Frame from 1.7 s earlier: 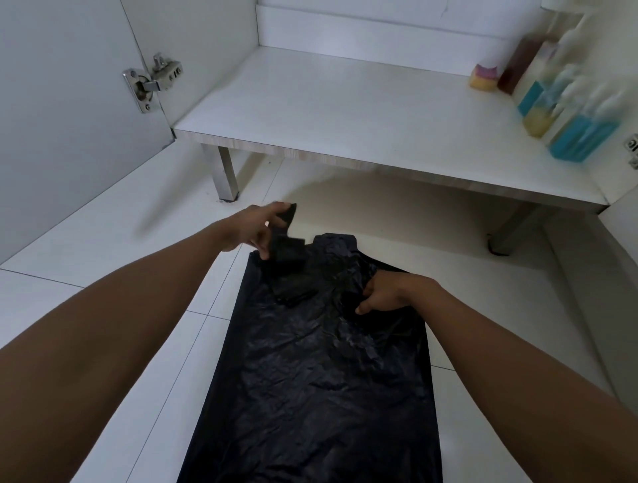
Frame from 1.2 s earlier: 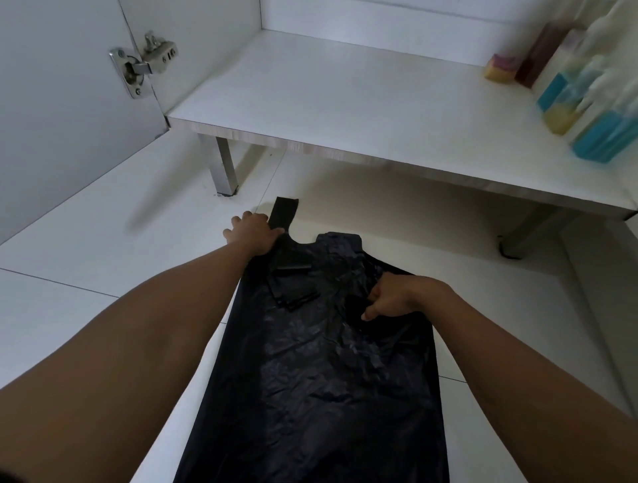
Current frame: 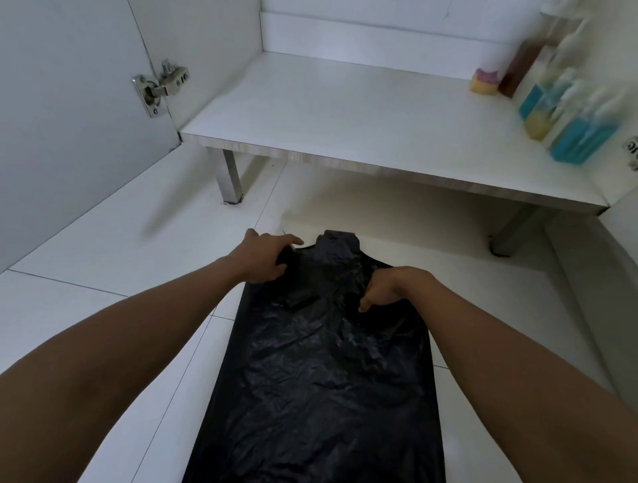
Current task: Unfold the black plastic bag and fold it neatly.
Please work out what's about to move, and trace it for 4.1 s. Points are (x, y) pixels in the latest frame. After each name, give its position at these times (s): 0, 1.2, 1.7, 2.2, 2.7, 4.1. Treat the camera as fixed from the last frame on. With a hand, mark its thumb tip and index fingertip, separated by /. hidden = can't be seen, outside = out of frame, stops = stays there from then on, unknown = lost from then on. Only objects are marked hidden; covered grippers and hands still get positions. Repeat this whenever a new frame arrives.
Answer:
black plastic bag: (321, 364) (326, 362) (326, 362) (324, 402) (321, 425) (322, 430)
left hand: (287, 267)/(300, 240) (288, 264)/(286, 251) (284, 246)/(282, 243) (270, 284)/(276, 269) (245, 357)/(259, 336) (337, 322)/(335, 310)
right hand: (356, 312)/(369, 299) (397, 280)/(395, 263) (416, 268)/(402, 266) (421, 306)/(419, 300) (408, 377)/(411, 369) (396, 365)/(400, 367)

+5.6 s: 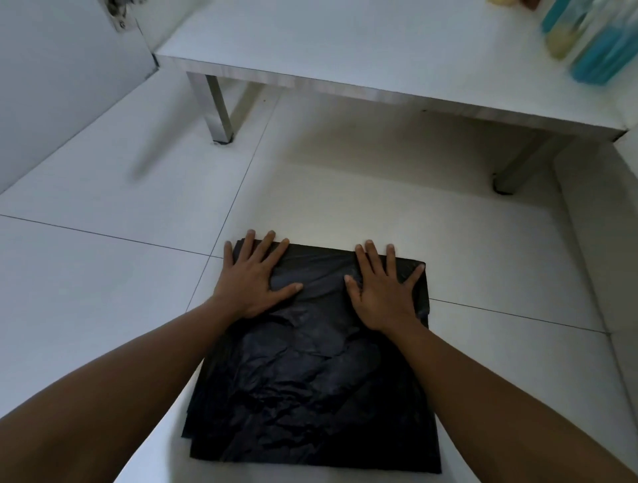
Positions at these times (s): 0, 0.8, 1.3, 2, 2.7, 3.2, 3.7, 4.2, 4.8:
black plastic bag: (319, 354) (318, 352) (319, 303) (334, 273) (338, 277) (336, 274) (330, 275) (338, 276) (337, 279)
left hand: (301, 282)/(286, 236) (282, 252)/(284, 228) (274, 202)/(273, 201) (269, 275)/(272, 263) (337, 274)/(333, 237) (334, 276)/(335, 242) (311, 268)/(297, 238) (312, 275)/(300, 232) (268, 253)/(240, 256)
right hand: (347, 274)/(360, 244) (383, 270)/(369, 249) (398, 218)/(381, 216) (394, 295)/(399, 285) (348, 274)/(354, 240) (342, 279)/(353, 248) (338, 276)/(350, 245) (378, 278)/(402, 253) (429, 272)/(450, 274)

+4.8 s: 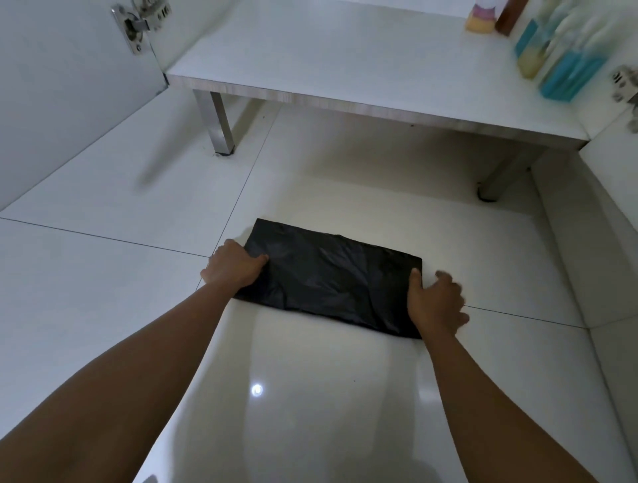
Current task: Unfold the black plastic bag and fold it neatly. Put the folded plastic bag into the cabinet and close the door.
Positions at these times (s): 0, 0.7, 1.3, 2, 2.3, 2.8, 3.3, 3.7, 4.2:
black plastic bag: (331, 278) (332, 279) (328, 258) (252, 13) outside (214, 29) (210, 12) outside outside
left hand: (266, 254)/(239, 259) (275, 250)/(253, 247) (266, 246)/(258, 239) (222, 111)/(216, 118) (218, 87)/(217, 102) (217, 81)/(222, 89) (198, 75)/(192, 68) (87, 57)/(49, 47) outside
right hand: (417, 271)/(437, 274) (401, 285)/(407, 291) (400, 259)/(413, 244) outside outside (253, 61)/(252, 78) (250, 75)/(243, 52) (186, 16)/outside outside

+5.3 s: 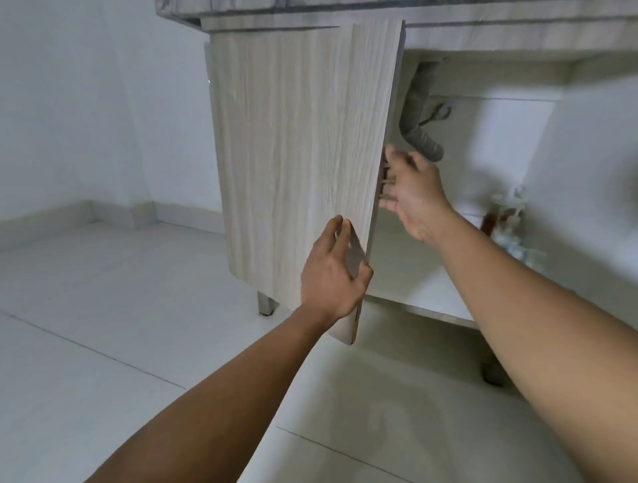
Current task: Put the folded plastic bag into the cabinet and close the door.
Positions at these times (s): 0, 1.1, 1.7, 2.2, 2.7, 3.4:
wood-grain cabinet door: (299, 174) (323, 186) stops
wood-grain cabinet door: (575, 371) (575, 371) outside outside (525, 219) (533, 198)
left hand: (365, 259)/(345, 220) outside unknown
right hand: (387, 148)/(377, 162) outside unknown

